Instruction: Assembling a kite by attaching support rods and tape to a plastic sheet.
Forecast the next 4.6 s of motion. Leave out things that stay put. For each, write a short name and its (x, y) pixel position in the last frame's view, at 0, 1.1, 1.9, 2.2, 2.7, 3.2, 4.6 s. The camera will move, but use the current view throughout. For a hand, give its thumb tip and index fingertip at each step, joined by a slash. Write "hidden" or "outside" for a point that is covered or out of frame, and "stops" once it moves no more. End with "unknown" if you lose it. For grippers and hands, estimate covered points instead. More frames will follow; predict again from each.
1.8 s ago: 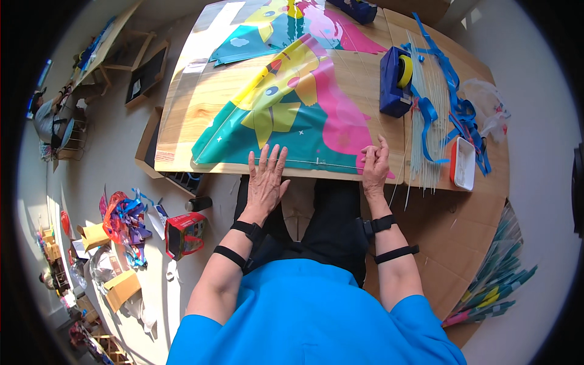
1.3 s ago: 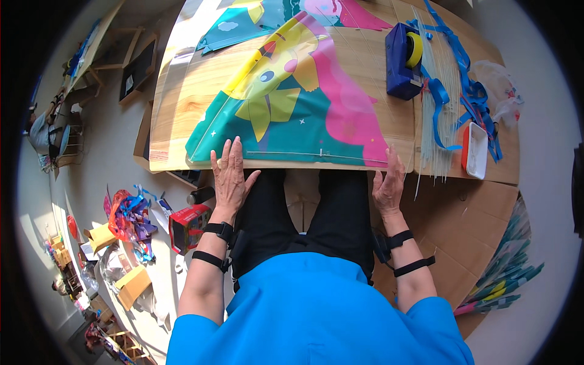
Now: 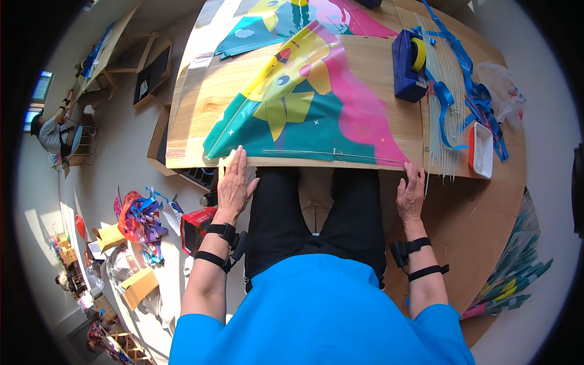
small piece of clear tape: hidden (342, 180) (342, 191) (341, 197) (341, 201) (345, 173) (383, 141)
left hand: (256, 180)/(245, 149) (325, 184)/(329, 177) (339, 199)/(338, 201) (339, 207)/(337, 208) (338, 209)/(337, 204) (316, 183)/(323, 163) (315, 183)/(316, 154)
right hand: (406, 179)/(416, 162) (363, 180)/(348, 180) (365, 186)/(363, 175) (360, 187)/(346, 200) (352, 199)/(354, 197) (353, 163)/(352, 163) (386, 134)/(386, 133)

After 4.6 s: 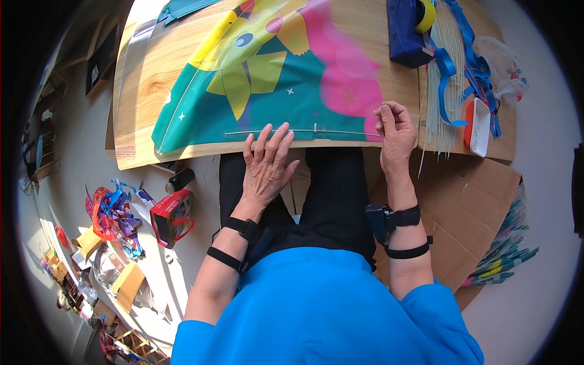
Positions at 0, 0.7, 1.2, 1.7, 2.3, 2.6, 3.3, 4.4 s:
small piece of clear tape: (376, 114) (403, 153) hidden hidden (321, 138) (313, 133) (306, 133) (304, 130)
left hand: (292, 164)/(292, 132) (218, 169)/(205, 141) (220, 161)/(205, 133) (212, 161)/(209, 133) (289, 163)/(303, 142) stops
right hand: (381, 107)/(379, 104) (403, 158)/(408, 156) (404, 154)/(403, 149) (404, 149)/(408, 144) (332, 135)/(324, 141) (316, 128)/(320, 131) (313, 130)/(314, 129) (311, 128)/(313, 124)

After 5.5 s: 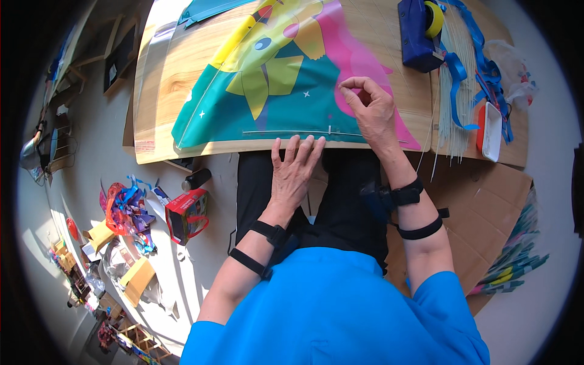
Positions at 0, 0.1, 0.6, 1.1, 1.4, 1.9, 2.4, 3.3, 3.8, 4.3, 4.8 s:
small piece of clear tape: (338, 89) (333, 105) (340, 154) (335, 223) (338, 246) (327, 233) (317, 227) (310, 196) (316, 189) (325, 163) (328, 157)
left hand: (304, 164)/(323, 138) (304, 164)/(323, 138) (327, 168)/(314, 135) (333, 229)/(328, 193) (328, 246)/(330, 239) (314, 239)/(316, 233) (308, 234)/(311, 230) (301, 201)/(303, 203) (304, 193)/(309, 189) (314, 184)/(312, 170) (265, 158)/(246, 122)
right hand: (345, 91)/(346, 87) (341, 102)/(339, 100) (347, 158)/(344, 157) (345, 221)/(341, 225) (353, 250)/(346, 251) (374, 232)/(372, 216) (334, 228)/(329, 205) (338, 183)/(314, 192) (326, 188)/(326, 187) (338, 166)/(341, 161) (393, 148)/(396, 148)

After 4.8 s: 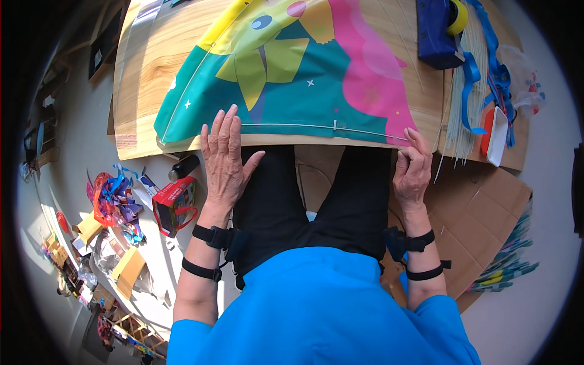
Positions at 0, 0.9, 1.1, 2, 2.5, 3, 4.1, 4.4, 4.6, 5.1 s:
small piece of clear tape: (332, 157) (340, 145) (336, 145) (326, 124) (325, 124) (324, 123) (332, 116) (332, 116) hidden hidden
left hand: (259, 152)/(238, 115) (333, 165)/(330, 146) (328, 154)/(328, 151) (321, 134)/(321, 137) (323, 132)/(322, 136) (322, 131)/(321, 135) (333, 156)/(322, 127) (313, 181)/(325, 149) (322, 169)/(332, 130) (313, 142)/(327, 122)
right hand: (401, 148)/(405, 149) (351, 143)/(353, 140) (347, 138)/(350, 137) (333, 115)/(337, 112) (333, 113)/(338, 108) (330, 117)/(335, 112) (346, 100)/(353, 96) (360, 136)/(360, 128) (348, 138)/(350, 119) (375, 149)/(374, 137)

